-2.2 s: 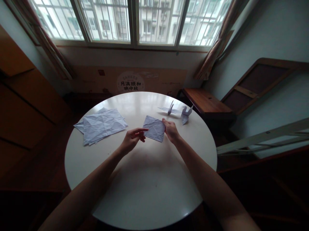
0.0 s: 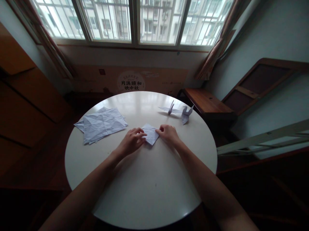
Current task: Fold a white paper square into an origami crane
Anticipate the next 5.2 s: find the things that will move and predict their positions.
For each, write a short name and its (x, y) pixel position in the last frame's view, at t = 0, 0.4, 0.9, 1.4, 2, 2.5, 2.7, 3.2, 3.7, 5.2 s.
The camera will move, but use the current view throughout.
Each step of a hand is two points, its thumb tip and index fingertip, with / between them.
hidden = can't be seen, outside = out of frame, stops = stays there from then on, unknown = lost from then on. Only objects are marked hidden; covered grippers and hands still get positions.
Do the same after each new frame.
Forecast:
left hand: (145, 139)/(148, 137) (145, 142)/(149, 138) (143, 140)/(144, 135) (145, 142)/(145, 138) (145, 142)/(145, 136) (144, 140)/(143, 134) stops
right hand: (156, 130)/(159, 132) (153, 132)/(150, 129) (152, 135)/(150, 130) (155, 131)/(152, 128) (153, 133)/(151, 129) stops

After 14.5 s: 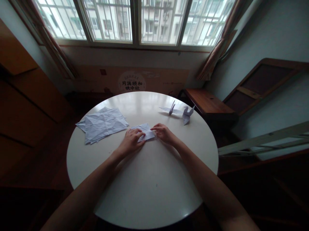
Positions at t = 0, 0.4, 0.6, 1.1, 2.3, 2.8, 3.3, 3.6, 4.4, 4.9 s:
folded white paper square: (144, 132) (144, 132) (144, 132) (145, 132) (148, 132) (148, 132) (150, 132) (151, 132) stops
left hand: (145, 141)/(146, 136) (144, 138)/(144, 138) (145, 140)/(144, 139) (144, 140)/(143, 140) (144, 139)/(144, 140) (145, 139)/(146, 141) (144, 141)/(148, 140) (144, 142)/(151, 139) (145, 139)/(147, 141) (146, 143)/(151, 140)
right hand: (156, 133)/(149, 131) (154, 134)/(149, 132) (153, 134)/(150, 134) (153, 134)/(150, 135) (149, 138)/(149, 139) (148, 139)/(148, 140) (150, 136)/(149, 138) (150, 136)/(150, 136) (153, 134)/(153, 134) (153, 134)/(152, 133)

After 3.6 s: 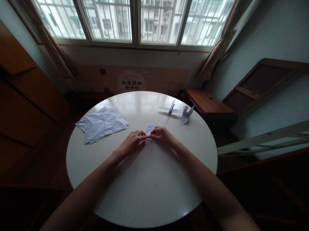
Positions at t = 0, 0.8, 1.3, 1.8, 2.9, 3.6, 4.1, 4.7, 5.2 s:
left hand: (144, 142)/(151, 138) (145, 139)/(147, 140) (146, 143)/(151, 140) (145, 138)/(145, 142) (148, 145)/(149, 140) (150, 147)/(151, 137) (149, 145)/(149, 137) (146, 140)/(146, 140) (147, 143)/(148, 135)
right hand: (150, 135)/(150, 136) (152, 134)/(153, 134) (152, 134)/(152, 133) (152, 134)/(152, 133) (157, 132)/(155, 130) (158, 128)/(155, 127) (157, 132)/(149, 131) (158, 131)/(151, 128) (156, 130)/(149, 128)

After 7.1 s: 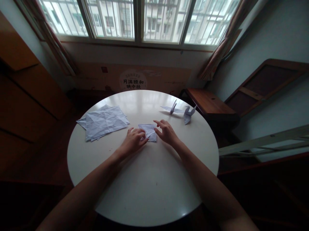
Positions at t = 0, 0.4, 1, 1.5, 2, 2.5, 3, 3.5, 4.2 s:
right hand: (155, 129)/(153, 121) (156, 129)/(156, 127) (157, 130)/(157, 130) (156, 130)/(153, 124) (152, 135)/(148, 123) (151, 138)/(145, 129) (157, 130)/(148, 127) (150, 136)/(148, 136) (150, 136)/(150, 137)

